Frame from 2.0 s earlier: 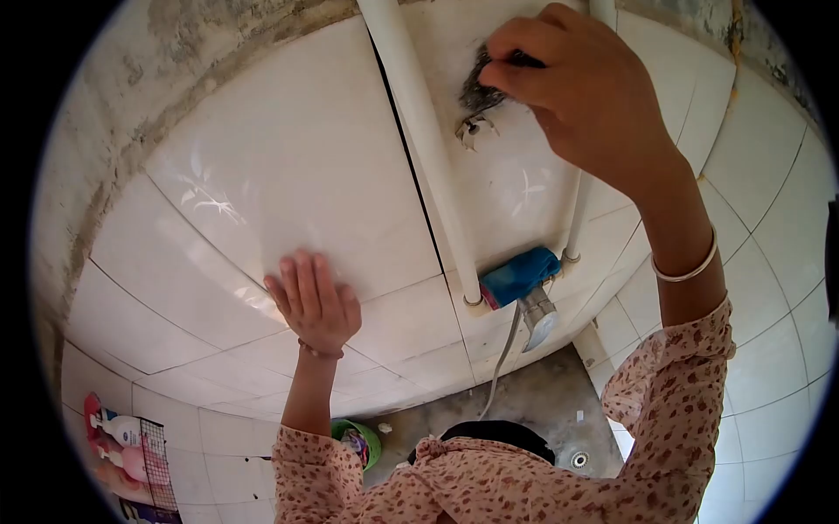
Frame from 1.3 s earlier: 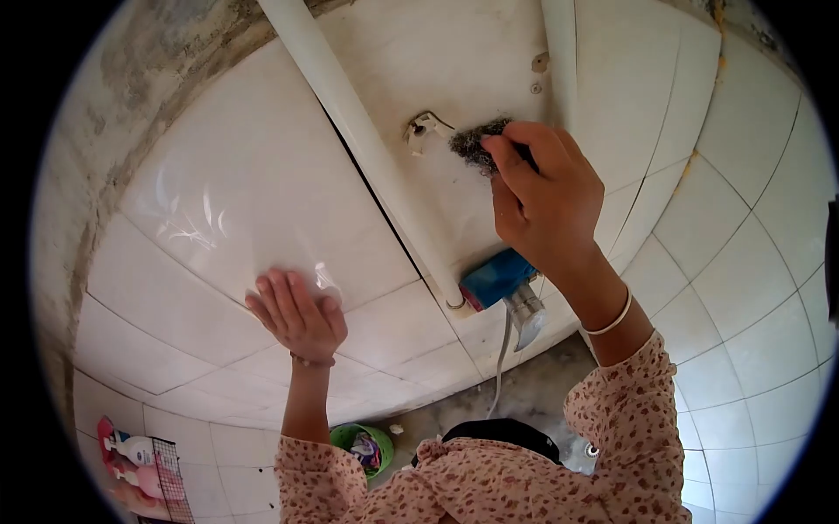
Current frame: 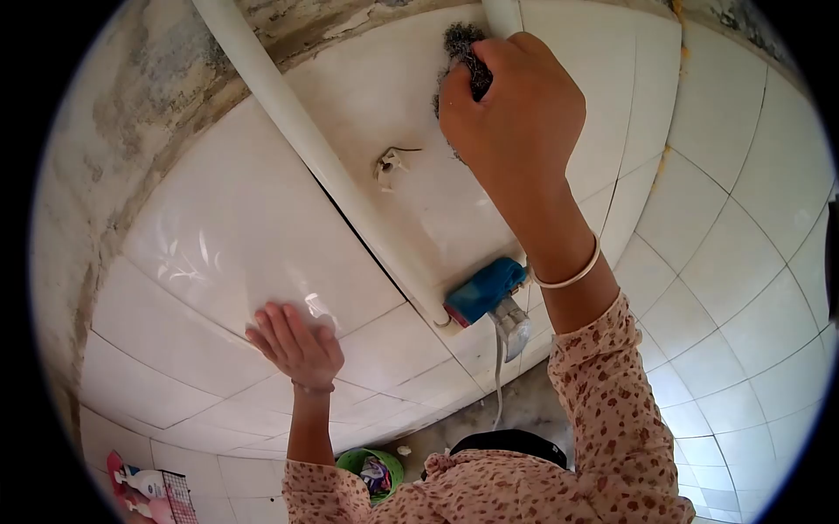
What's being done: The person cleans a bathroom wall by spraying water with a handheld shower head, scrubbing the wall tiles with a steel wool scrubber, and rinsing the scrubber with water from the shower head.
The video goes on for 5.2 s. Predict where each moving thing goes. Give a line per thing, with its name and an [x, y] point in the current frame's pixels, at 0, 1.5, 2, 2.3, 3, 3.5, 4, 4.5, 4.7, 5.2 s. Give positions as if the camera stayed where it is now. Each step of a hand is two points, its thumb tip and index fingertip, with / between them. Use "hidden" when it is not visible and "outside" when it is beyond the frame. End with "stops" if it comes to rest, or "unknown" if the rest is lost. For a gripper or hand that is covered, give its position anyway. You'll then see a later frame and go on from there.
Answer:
steel wool scrubber: [465, 59] hidden hidden hidden hidden [576, 323] [576, 434] [583, 446] [589, 452] [590, 456]
left hand: [320, 328]/[282, 305] [329, 325]/[297, 300] [340, 326]/[303, 296] [335, 327]/[300, 297] [336, 326]/[303, 297] [456, 416]/[456, 409] [499, 441]/[495, 433] [502, 450]/[498, 443] [502, 459]/[495, 450] [501, 464]/[496, 455]
right hand: [470, 78]/[481, 89] [489, 247]/[485, 237] [508, 271]/[507, 263] [512, 274]/[512, 265] [513, 279]/[517, 271] [573, 302]/[578, 297] [576, 440]/[579, 433] [583, 450]/[586, 445] [589, 456]/[592, 452] [589, 459]/[593, 456]

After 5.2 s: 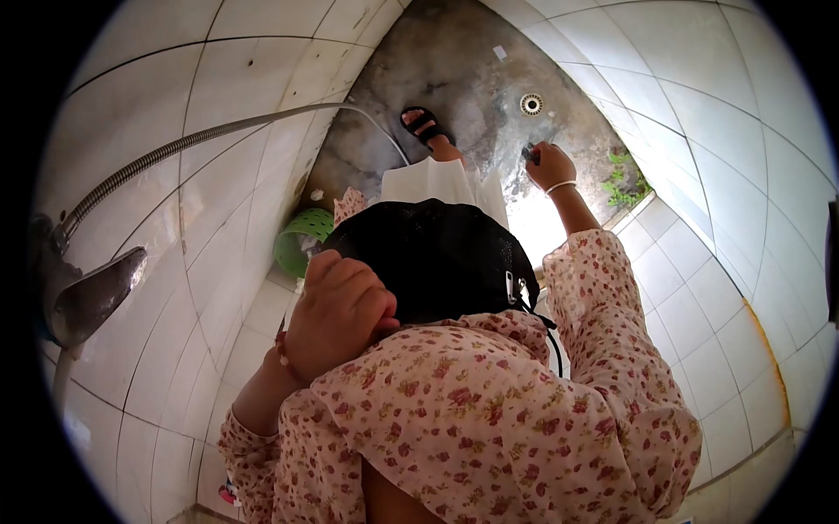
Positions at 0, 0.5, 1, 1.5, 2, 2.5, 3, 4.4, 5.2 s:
steel wool scrubber: [531, 155] [531, 155] [490, 87] hidden hidden hidden hidden hidden hidden
left hand: [398, 320]/[379, 312] [395, 320]/[378, 314] [335, 268]/[332, 264] unknown
right hand: [531, 161]/[535, 154] [533, 161]/[535, 154] [486, 89]/[495, 66] unknown

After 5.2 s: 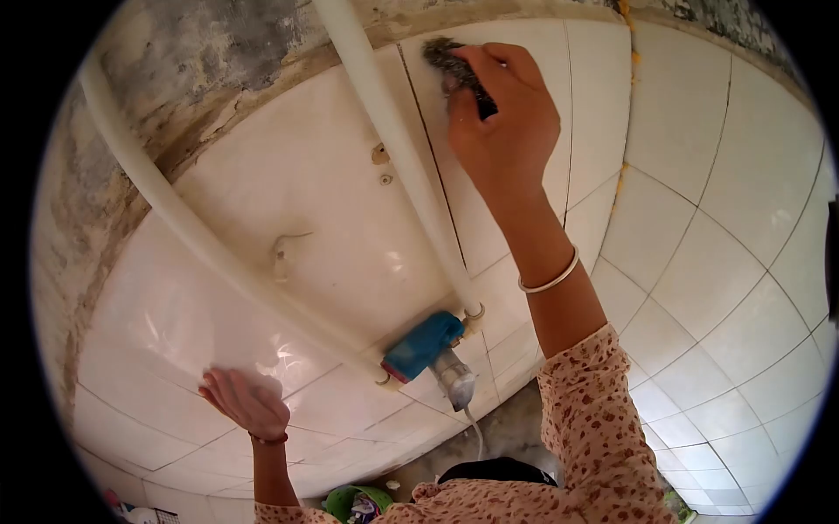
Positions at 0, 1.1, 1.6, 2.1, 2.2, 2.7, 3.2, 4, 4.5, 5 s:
steel wool scrubber: [456, 73] [439, 111] [444, 154] [443, 148] [464, 219] [444, 162] [472, 178] [510, 229] [539, 247] [570, 222]
right hand: [469, 87]/[462, 60] [460, 131]/[441, 99] [464, 170]/[449, 142] [468, 164]/[449, 140] [480, 234]/[465, 214] [462, 175]/[443, 155] [493, 185]/[475, 174] [517, 239]/[512, 223] [539, 249]/[542, 237] [570, 216]/[577, 208]

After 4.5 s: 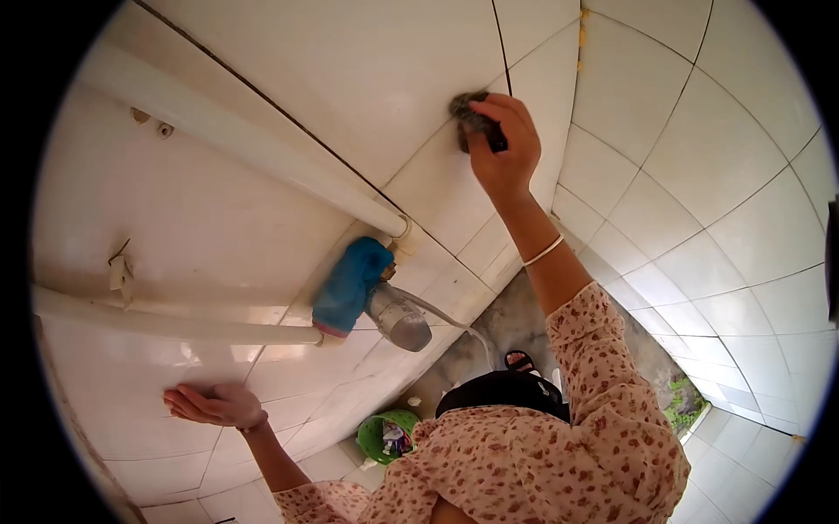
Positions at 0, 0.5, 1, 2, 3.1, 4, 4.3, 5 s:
steel wool scrubber: [475, 121] [517, 80] [482, 78] [268, 35] outside [176, 20] [350, 135] [402, 176]
right hand: [476, 124]/[475, 107] [514, 72]/[524, 62] [478, 88]/[487, 64] [317, 45]/[262, 19] unknown

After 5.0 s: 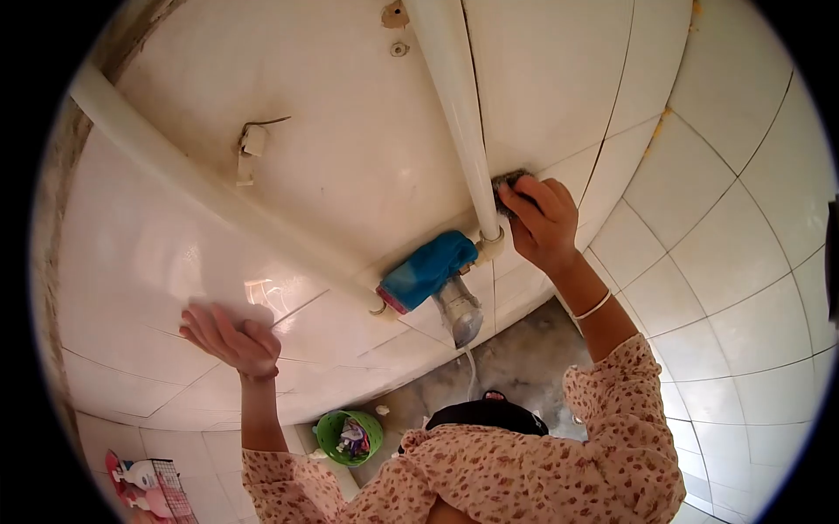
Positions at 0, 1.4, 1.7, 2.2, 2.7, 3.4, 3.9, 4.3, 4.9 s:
steel wool scrubber: [511, 193] [386, 125] [426, 213] [424, 203] [417, 207] [360, 87] [373, 106] [401, 154] [322, 159]
right hand: [516, 201]/[501, 186] [376, 130]/[404, 103] [426, 205]/[437, 187] [426, 198]/[434, 177] [417, 213]/[421, 195] [370, 83]/[373, 54] [384, 96]/[391, 75] [413, 145]/[420, 119] [334, 162]/[325, 133]

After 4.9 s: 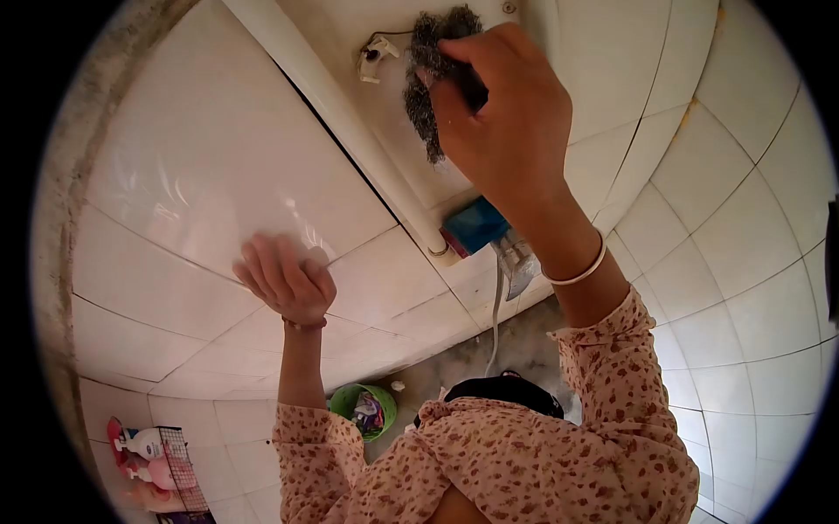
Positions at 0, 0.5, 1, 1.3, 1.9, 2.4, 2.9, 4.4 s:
steel wool scrubber: [440, 79] [497, 112] [489, 67] [476, 49] [421, 48] [452, 59] [452, 43] outside
right hand: [448, 84]/[450, 56] [497, 107]/[514, 96] [489, 71]/[495, 44] [488, 83]/[485, 29] [451, 65]/[425, 21] [465, 81]/[431, 43] [475, 82]/[425, 38] outside

